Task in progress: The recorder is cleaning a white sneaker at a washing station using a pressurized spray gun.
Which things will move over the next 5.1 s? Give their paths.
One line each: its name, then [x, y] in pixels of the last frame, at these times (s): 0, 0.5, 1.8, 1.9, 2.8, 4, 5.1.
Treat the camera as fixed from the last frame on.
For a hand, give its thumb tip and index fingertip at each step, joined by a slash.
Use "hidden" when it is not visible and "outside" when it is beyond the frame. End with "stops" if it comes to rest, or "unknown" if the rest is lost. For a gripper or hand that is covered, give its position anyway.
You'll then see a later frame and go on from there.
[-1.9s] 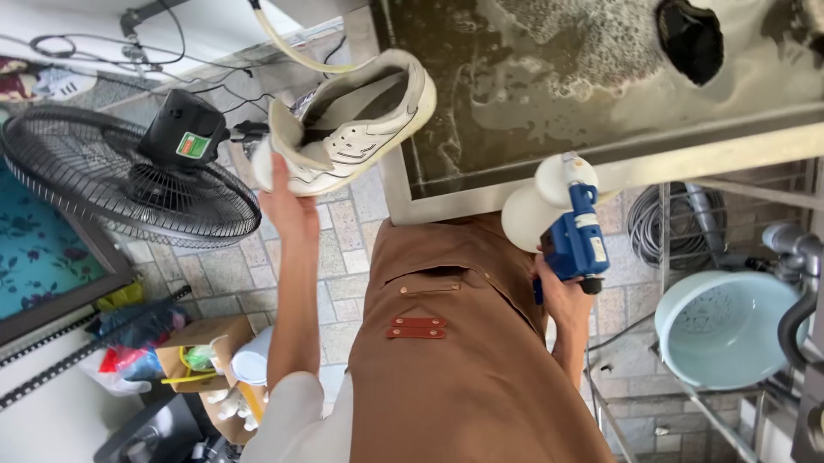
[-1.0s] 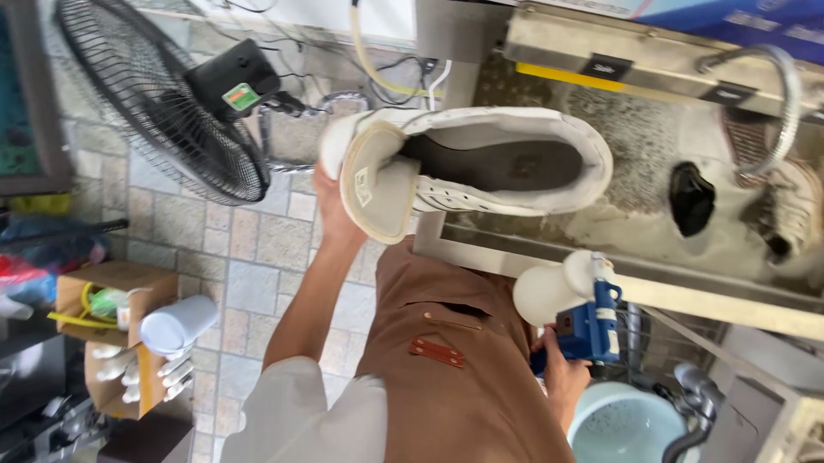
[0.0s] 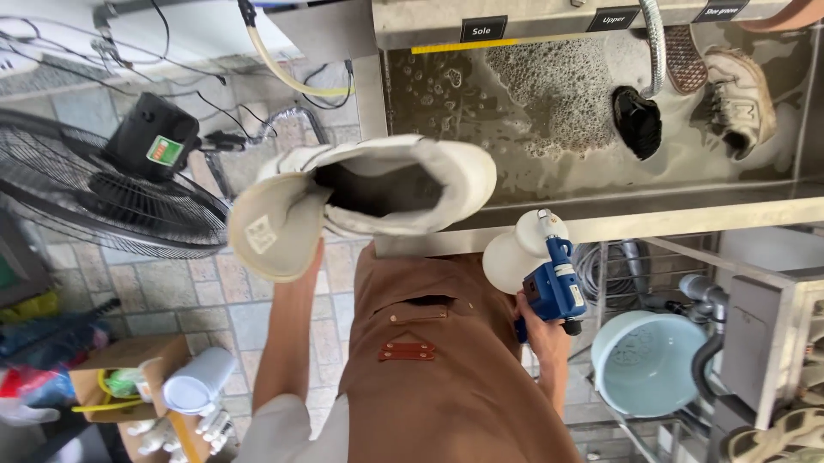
white sneaker: [367, 190] [332, 181] [402, 212] [400, 211] [430, 169] [425, 178] [423, 179]
blue spray gun with white bottle: [546, 271] [541, 272] [553, 275] [554, 276] [505, 274] stops
left hand: [292, 210]/[288, 187] [279, 199]/[284, 183] [354, 223]/[338, 213] [352, 229]/[343, 216] [393, 212]/[372, 174] [380, 192]/[369, 164] [378, 197]/[366, 167]
right hand: [520, 296]/[520, 299] [518, 293]/[519, 298] [525, 295]/[526, 305] [524, 295]/[526, 302] [502, 310]/[512, 294] stops

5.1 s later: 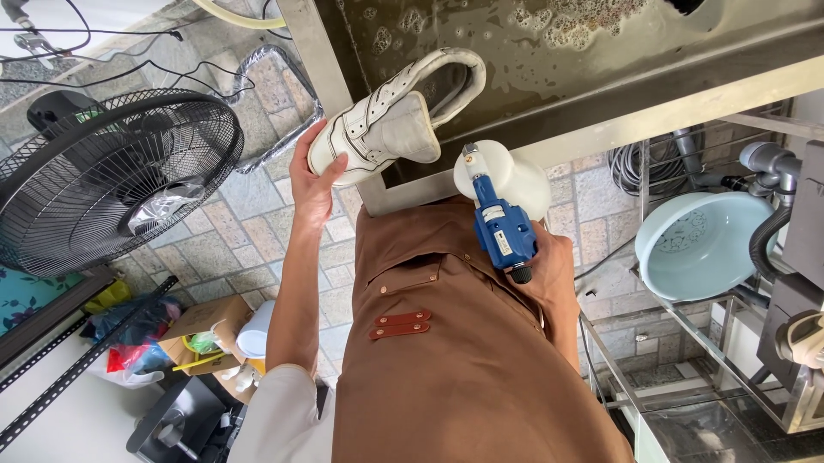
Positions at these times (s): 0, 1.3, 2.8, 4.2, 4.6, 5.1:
left hand: [345, 158]/[326, 123] [338, 166]/[309, 136] stops
right hand: [506, 253]/[516, 232] [506, 265]/[521, 263] [502, 264]/[518, 258] [503, 262]/[516, 254] [504, 265]/[516, 251] [504, 264]/[514, 245]

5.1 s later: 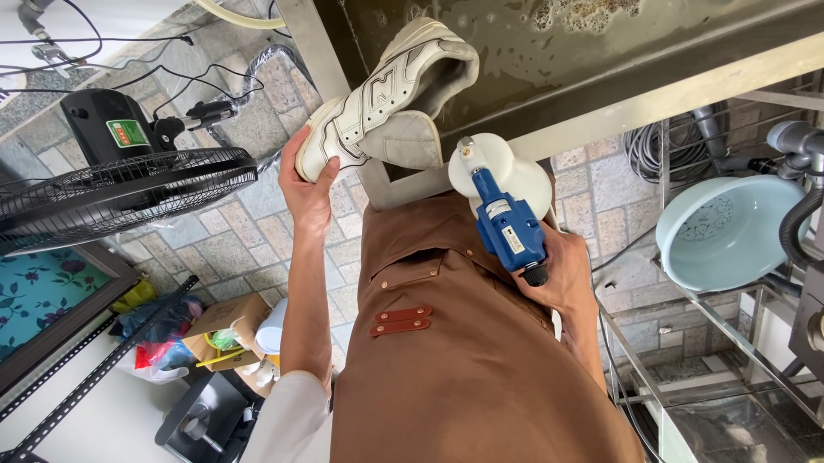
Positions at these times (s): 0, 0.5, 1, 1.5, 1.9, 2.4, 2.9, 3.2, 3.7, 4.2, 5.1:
blue spray gun with white bottle: [503, 210] [508, 201] [506, 207] [507, 202] [510, 202] [502, 206] [506, 198] [506, 200] [503, 198] [498, 206] [511, 193]

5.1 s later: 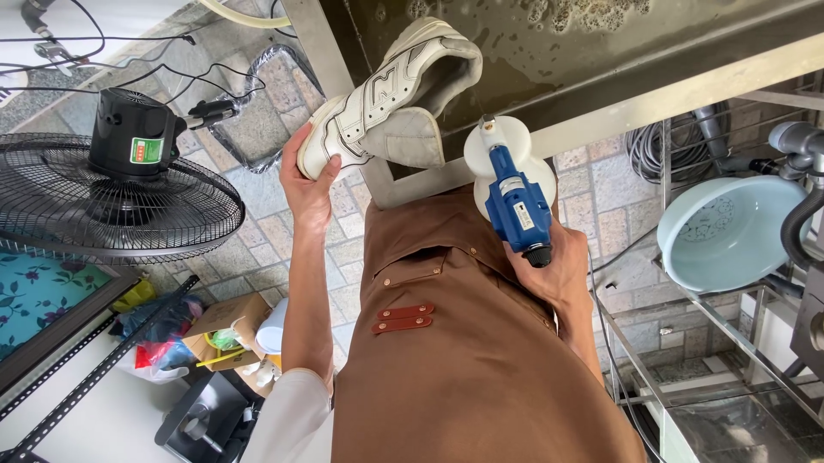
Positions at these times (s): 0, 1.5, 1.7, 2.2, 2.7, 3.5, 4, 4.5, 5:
white sneaker: [388, 99] [374, 133] [380, 142] [383, 133] [376, 131] [413, 122] [398, 106] [431, 114] [424, 59]
blue spray gun with white bottle: [512, 192] [568, 187] [568, 197] [570, 196] [571, 196] [562, 195] [559, 194] [571, 188] [537, 197]
left hand: [341, 158]/[310, 126] [306, 181]/[301, 149] [312, 185]/[301, 150] [325, 192]/[295, 157] [324, 185]/[291, 157] [390, 227]/[398, 177] [420, 222]/[416, 167] [433, 182]/[403, 102] [416, 115]/[393, 52]
right hand: [509, 242]/[524, 228] [540, 222]/[542, 228] [537, 229]/[539, 232] [534, 232]/[542, 217] [541, 228]/[544, 217] [535, 228]/[537, 228] [536, 229]/[540, 230] [540, 223]/[542, 215] [518, 231]/[529, 234]

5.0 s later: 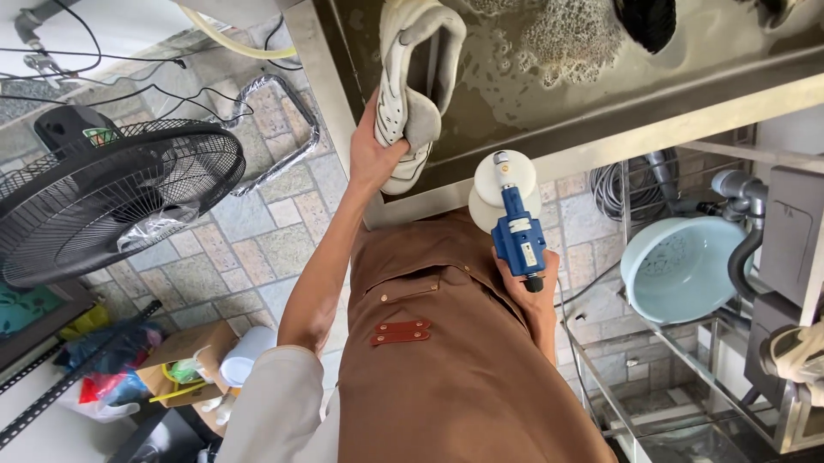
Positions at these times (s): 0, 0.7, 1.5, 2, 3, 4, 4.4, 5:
white sneaker: [415, 93] [401, 103] [395, 99] [419, 105] [422, 103] [425, 108] stops
left hand: [405, 141]/[386, 85] [394, 112]/[389, 100] [391, 105]/[378, 105] [414, 117]/[392, 88] [414, 121]/[390, 87] [416, 125]/[398, 97] stops

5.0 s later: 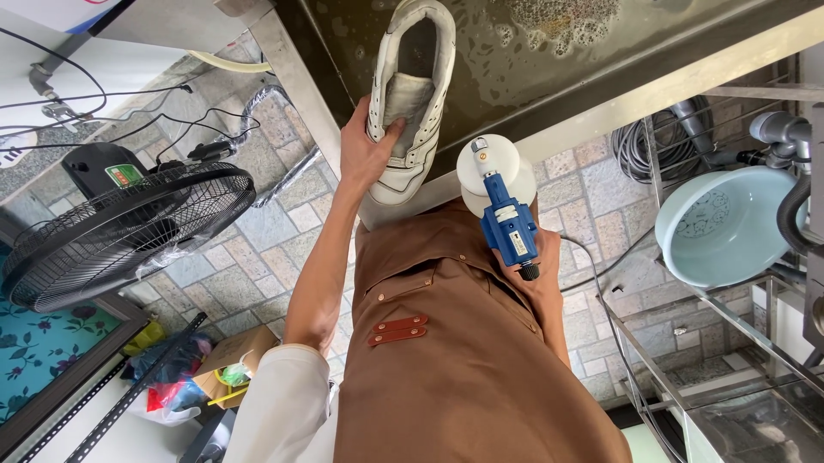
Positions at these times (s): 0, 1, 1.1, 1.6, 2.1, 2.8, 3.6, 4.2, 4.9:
white sneaker: [408, 102] [404, 110] [403, 111] [402, 109] [406, 110] [401, 109] stops

